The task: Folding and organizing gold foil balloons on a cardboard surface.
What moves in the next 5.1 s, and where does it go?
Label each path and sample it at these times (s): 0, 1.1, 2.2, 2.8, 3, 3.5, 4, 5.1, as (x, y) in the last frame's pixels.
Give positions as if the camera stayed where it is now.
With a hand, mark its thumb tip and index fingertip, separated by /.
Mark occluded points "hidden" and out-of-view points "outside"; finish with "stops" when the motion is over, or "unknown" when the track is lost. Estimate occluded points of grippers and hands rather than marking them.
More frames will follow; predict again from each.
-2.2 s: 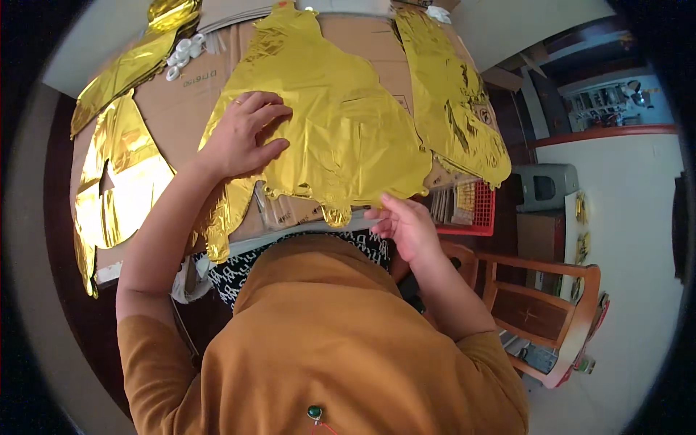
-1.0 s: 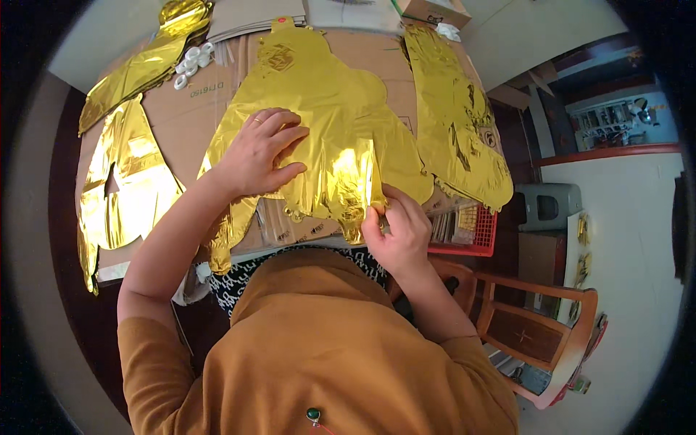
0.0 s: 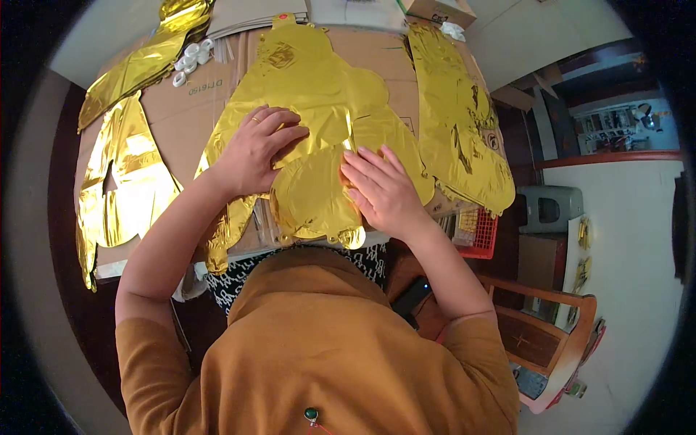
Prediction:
left hand: (295, 159)/(305, 129) (290, 156)/(303, 128) (295, 167)/(316, 141) (299, 171)/(324, 138) (296, 174)/(322, 138) (304, 159)/(328, 136) (327, 144)/(348, 130) (330, 143)/(348, 129)
right hand: (351, 192)/(346, 168) (354, 143)/(359, 135) (353, 191)/(361, 156) (352, 191)/(357, 155) (350, 192)/(355, 156) (350, 195)/(354, 157) stops

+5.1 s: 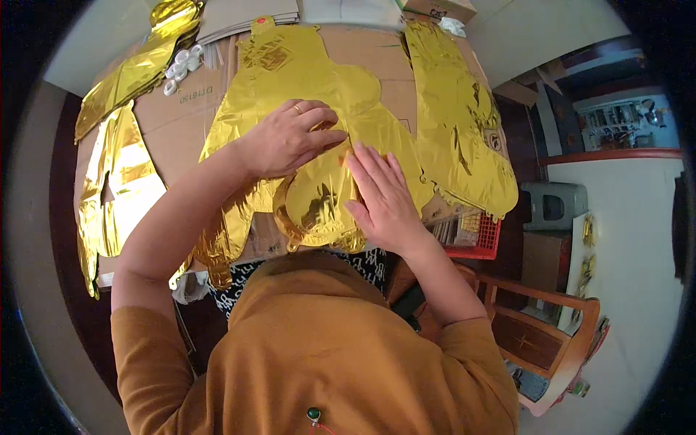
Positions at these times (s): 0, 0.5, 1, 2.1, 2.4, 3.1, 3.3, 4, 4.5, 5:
left hand: (323, 148)/(342, 134) (320, 148)/(341, 133) (329, 166)/(352, 152) (327, 167)/(346, 157) (328, 166)/(345, 155) (329, 164)/(346, 156) (329, 162)/(351, 146) (328, 162)/(347, 154) stops
right hand: (343, 205)/(349, 160) (340, 216)/(344, 166) (338, 222)/(344, 167) (359, 212)/(353, 187) (365, 219)/(355, 196) (373, 183)/(367, 164) (375, 87)/(390, 77) (351, 89)/(348, 82) (342, 107)/(329, 88) (346, 107)/(335, 93)

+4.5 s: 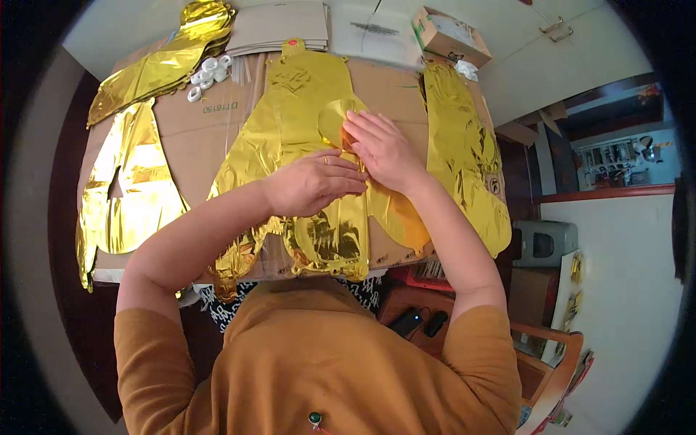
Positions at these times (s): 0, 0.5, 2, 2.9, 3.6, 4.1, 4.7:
gold foil letter balloon: (322, 154) (322, 154) (306, 159) (314, 160) (308, 160) stops
left hand: (339, 193)/(361, 190) (339, 193)/(359, 187) (271, 105)/(278, 76) (272, 121)/(282, 80) (266, 119)/(271, 86) (285, 123)/(284, 90) (273, 141)/(271, 99)
right hand: (360, 142)/(349, 123) (362, 143)/(354, 128) (348, 136)/(344, 113) (376, 138)/(405, 99) (389, 135)/(402, 118) (378, 125)/(394, 121) (374, 117)/(379, 102)

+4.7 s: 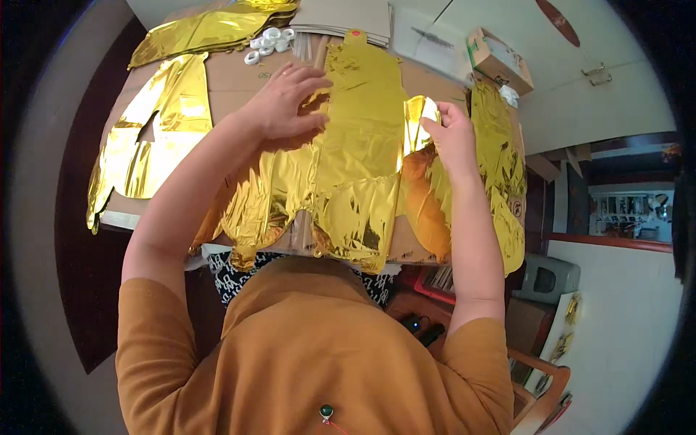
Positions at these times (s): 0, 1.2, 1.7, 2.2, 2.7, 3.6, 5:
right hand: (422, 119)/(428, 107) (398, 144)/(396, 122) (398, 147)/(395, 124) (396, 152)/(395, 126) (396, 152)/(391, 127) (392, 155)/(386, 130) (394, 142)/(388, 120)

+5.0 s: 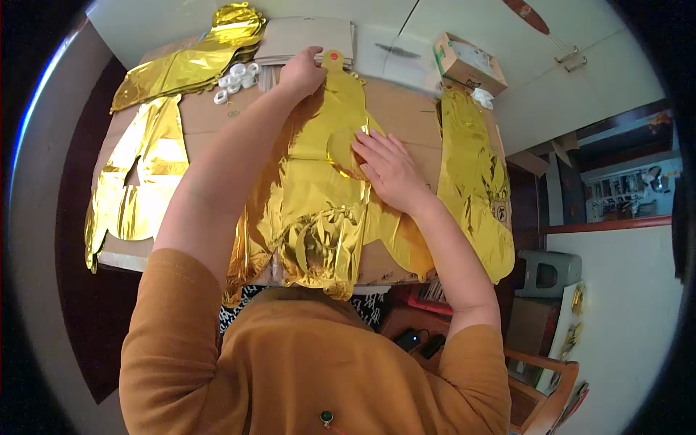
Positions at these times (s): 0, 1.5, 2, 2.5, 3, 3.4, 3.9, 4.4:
left hand: (327, 69)/(318, 47) (296, 209)/(306, 148) (299, 211)/(308, 151) (302, 204)/(308, 148) (341, 150)/(356, 134) (338, 152)/(350, 142) (348, 160)/(363, 146) (350, 163)/(364, 150)
right hand: (366, 165)/(358, 143) (360, 165)/(351, 143) (359, 168)/(352, 145) (356, 169)/(349, 144) (362, 166)/(354, 147) (372, 187)/(360, 170) (376, 195)/(363, 174) (375, 197)/(363, 174)

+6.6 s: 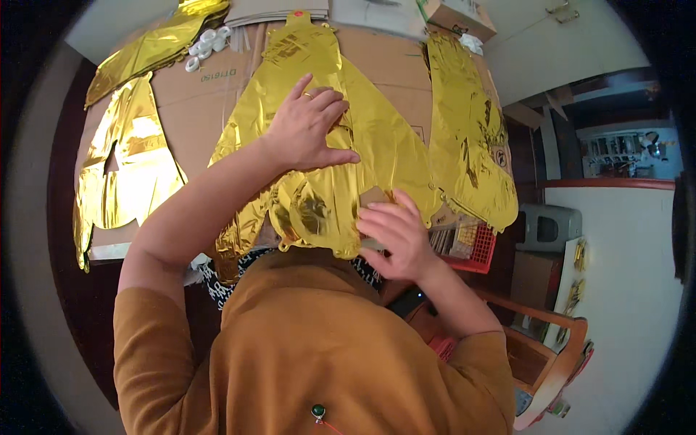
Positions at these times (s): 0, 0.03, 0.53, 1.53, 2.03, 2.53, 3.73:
gold foil letter balloon: (316, 133) (317, 132) (313, 129) (302, 140) (304, 137) (307, 135) (315, 134)
left hand: (353, 158)/(345, 101) (353, 157)/(346, 101) (351, 150)/(346, 87) (237, 174)/(234, 131) (232, 172)/(232, 131) unknown
right hand: (365, 244)/(359, 225) (368, 234)/(362, 214) (349, 138)/(345, 130) (354, 158)/(349, 119) (348, 158)/(344, 120) (348, 159)/(345, 122) (366, 151)/(372, 117)

